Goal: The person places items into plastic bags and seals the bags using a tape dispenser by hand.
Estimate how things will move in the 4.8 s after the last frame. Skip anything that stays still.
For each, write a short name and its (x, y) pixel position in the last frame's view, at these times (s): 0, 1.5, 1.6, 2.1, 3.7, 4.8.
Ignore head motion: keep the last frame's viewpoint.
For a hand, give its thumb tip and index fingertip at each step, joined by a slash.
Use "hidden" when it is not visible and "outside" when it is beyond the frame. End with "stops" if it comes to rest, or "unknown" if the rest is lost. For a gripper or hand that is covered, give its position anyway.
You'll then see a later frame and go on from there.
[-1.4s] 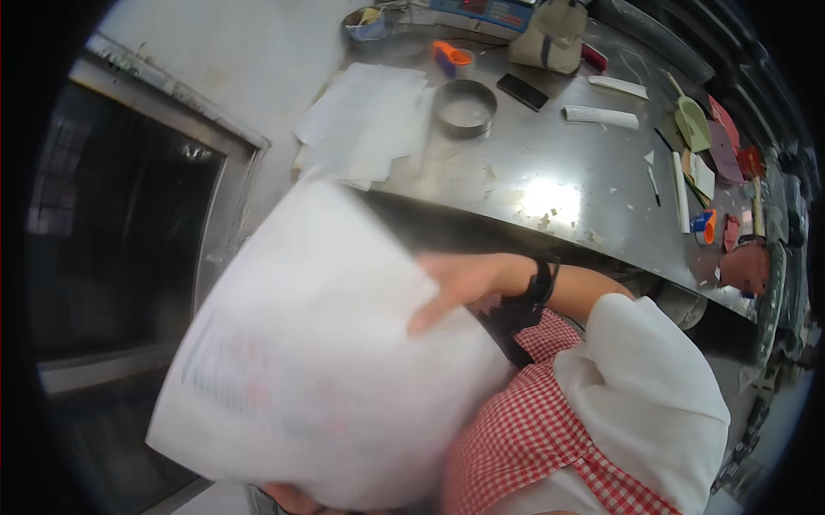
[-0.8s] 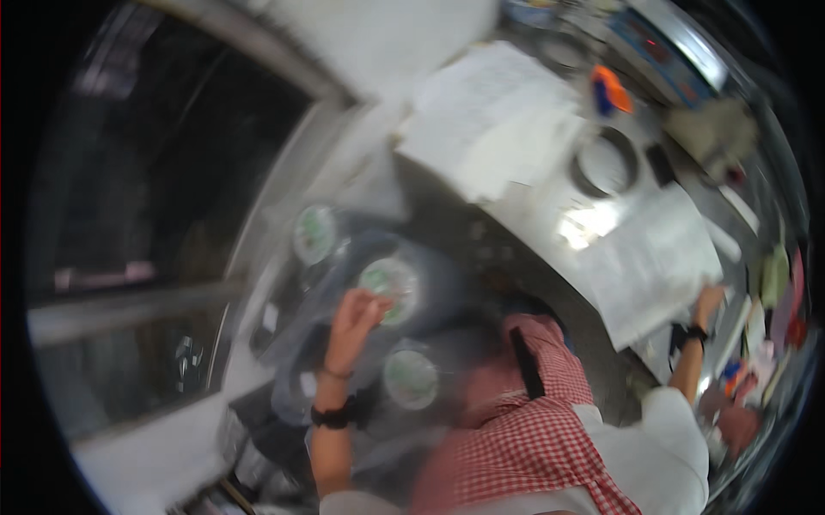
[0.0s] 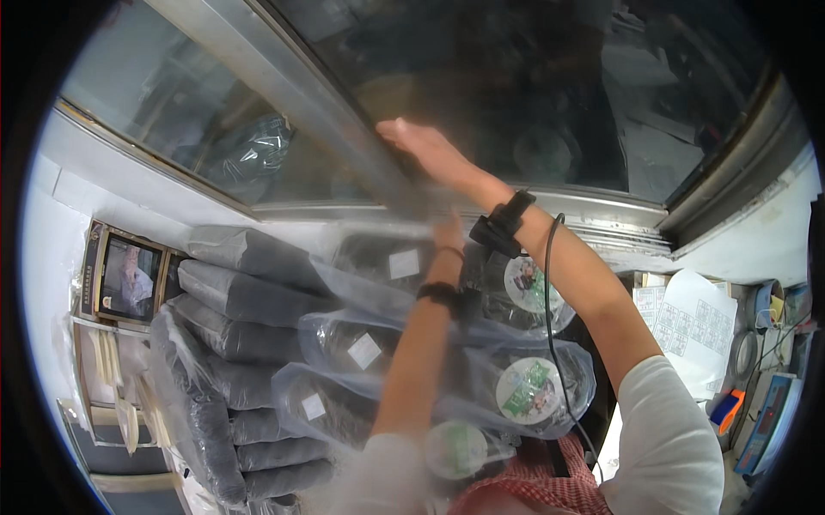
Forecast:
sliding window pane: (541, 97) (455, 30) (343, 34) (274, 83) hidden hidden
left hand: (477, 216)/(455, 218) (454, 228)/(424, 230) (455, 231)/(426, 232) (473, 250)/(452, 232) outside outside
right hand: (400, 121)/(382, 128) (620, 132)/(635, 106) (508, 138)/(548, 98) (385, 175)/(422, 116) outside outside

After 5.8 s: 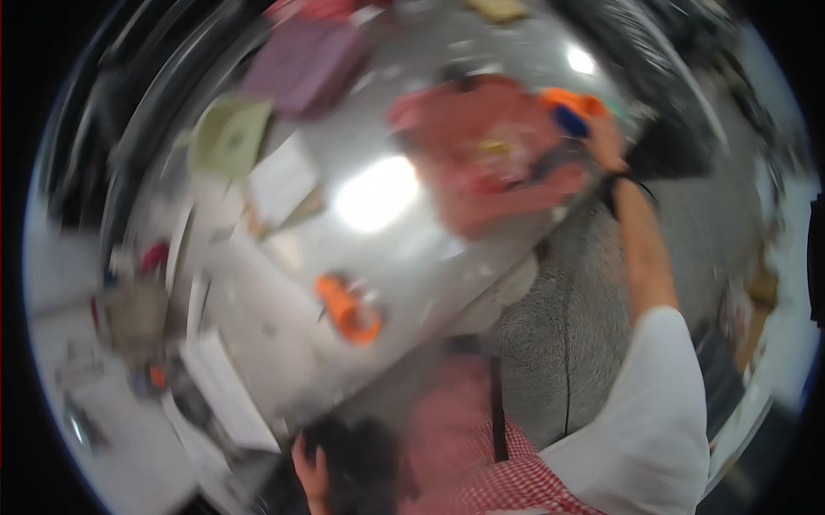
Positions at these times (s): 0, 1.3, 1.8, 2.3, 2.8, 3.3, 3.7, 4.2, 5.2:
orange and blue tape dispenser: (571, 111) (257, 414) stops
left hand: (318, 449)/(298, 434) outside outside outside outside outside outside outside outside
right hand: (585, 138)/(587, 116) outside outside outside outside outside outside outside outside

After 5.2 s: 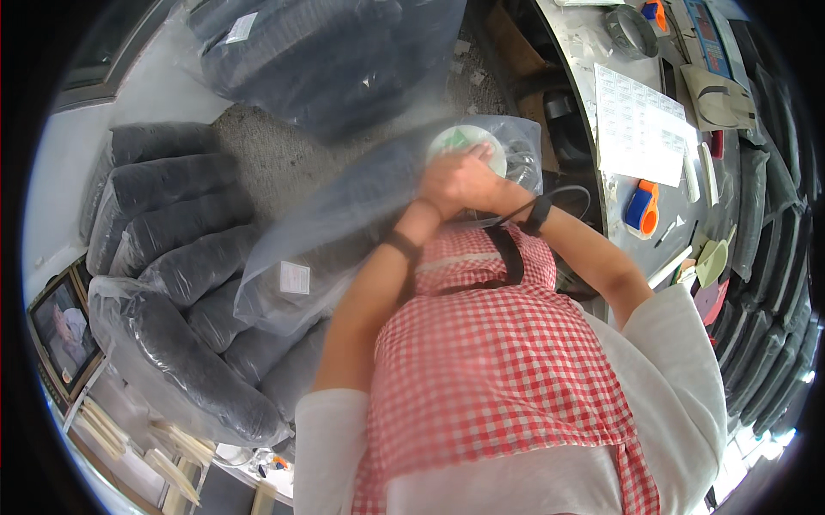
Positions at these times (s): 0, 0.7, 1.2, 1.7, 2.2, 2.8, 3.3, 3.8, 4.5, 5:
plastic bag of black rolls with round label: (380, 219) (379, 204) (366, 205) (377, 186) (384, 184) (385, 193) (397, 202) (406, 200) (413, 206) (406, 202)
left hand: (485, 171)/(493, 154) (404, 164)/(410, 156) (390, 166)/(394, 156) (419, 125)/(415, 126) (423, 155)/(433, 147) (461, 160)/(461, 135) (490, 182)/(494, 154) (483, 166)/(486, 159) (489, 196)/(477, 198) (480, 189)/(471, 138)
right hand: (446, 186)/(442, 182) (447, 212)/(437, 195) (424, 212)/(412, 201) (444, 199)/(438, 193) (436, 190)/(435, 185) (487, 150)/(484, 141) (504, 137)/(499, 125) (502, 150)/(498, 141) (488, 158)/(489, 152) (486, 188)/(485, 137)

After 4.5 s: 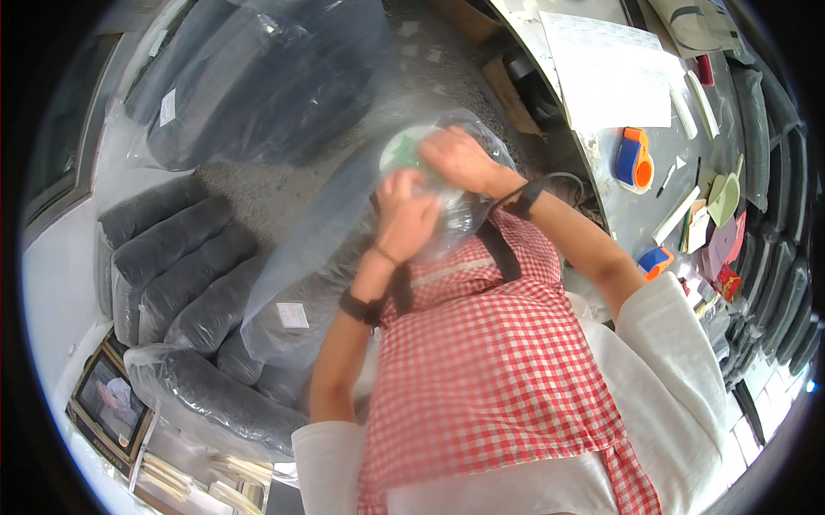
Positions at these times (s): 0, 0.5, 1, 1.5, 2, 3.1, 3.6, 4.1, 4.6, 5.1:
orange and blue tape dispenser: (633, 160) (633, 160) (633, 160) (639, 162) (515, 257) (618, 190) (638, 156) (634, 164) stops
plastic bag of black rolls with round label: (363, 234) (355, 233) (395, 200) (382, 220) (397, 236) (400, 250) (394, 230) (361, 232) (370, 227) (369, 230)
left hand: (437, 204)/(427, 208) (432, 194)/(407, 146) (423, 192)/(405, 144) (444, 204)/(454, 172) (435, 225)/(456, 230) (444, 219)/(439, 210) (421, 194)/(406, 180) (456, 224)/(466, 198) (414, 244)/(418, 241) (433, 191)/(450, 162)
right hand: (430, 161)/(429, 155) (435, 194)/(419, 141) (577, 134)/(587, 124) (634, 180)/(640, 175) (553, 294)/(544, 259) (604, 215)/(624, 220) (620, 157)/(637, 170) (496, 233)/(479, 218) (476, 246)/(478, 243) (457, 224)/(457, 218)

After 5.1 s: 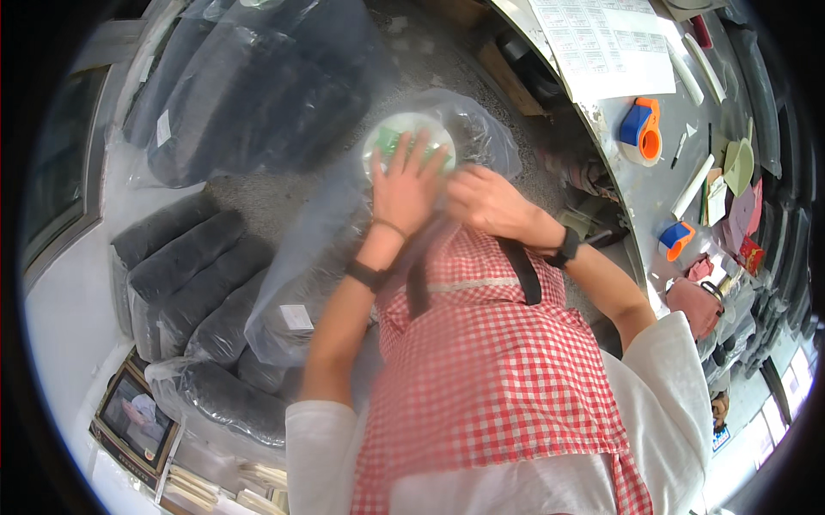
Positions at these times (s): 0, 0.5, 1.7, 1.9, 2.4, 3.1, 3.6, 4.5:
orange and blue tape dispenser: (641, 131) (641, 131) (655, 133) (611, 124) (292, 219) (272, 246) (282, 274) (285, 241)
plastic bag of black rolls with round label: (367, 225) (357, 222) (378, 207) (366, 238) (354, 278) (359, 268) (342, 263) (336, 262)
left hand: (432, 179)/(446, 146) (357, 172)/(364, 160) (411, 204)/(409, 198) (412, 221)/(408, 217) (442, 234)/(436, 223) (397, 221)/(395, 204) (341, 171)/(361, 171) (444, 242)/(436, 219)
right hand: (459, 209)/(457, 202) (445, 187)/(437, 181) (627, 136)/(645, 142) (647, 134)/(621, 134) (308, 160)/(327, 171) (318, 151)/(342, 157) (377, 274)/(397, 246) (325, 157)/(333, 158)

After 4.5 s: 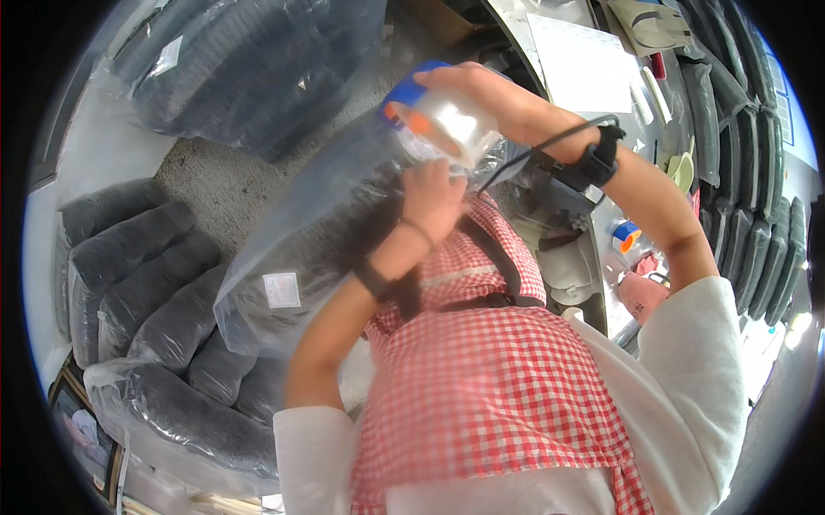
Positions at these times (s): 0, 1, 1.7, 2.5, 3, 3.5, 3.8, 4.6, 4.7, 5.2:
orange and blue tape dispenser: (436, 116) (467, 216) (449, 195) (309, 201) (305, 191) (320, 231) (386, 277) (236, 263) (208, 250) (208, 300)
plastic bag of black rolls with round label: (346, 225) (334, 168) (351, 180) (340, 245) (335, 216) (333, 209) (302, 170) (298, 222) (292, 226) (265, 196)
left hand: (465, 206)/(459, 185) (393, 114)/(385, 128) (390, 181)/(372, 164) (346, 250)/(342, 254) (329, 223)/(327, 231) (328, 207)/(322, 212) (281, 166)/(278, 178) (258, 277)/(258, 285) (262, 267)/(266, 277) (232, 243)/(240, 257)
right hand: (426, 83)/(410, 95) (478, 241)/(478, 223) (445, 202)/(450, 189) (281, 176)/(296, 191) (283, 161)/(289, 171) (315, 229)/(327, 215) (391, 298)/(400, 277) (229, 253)/(254, 232) (187, 226)/(204, 238) (187, 296)/(213, 277)

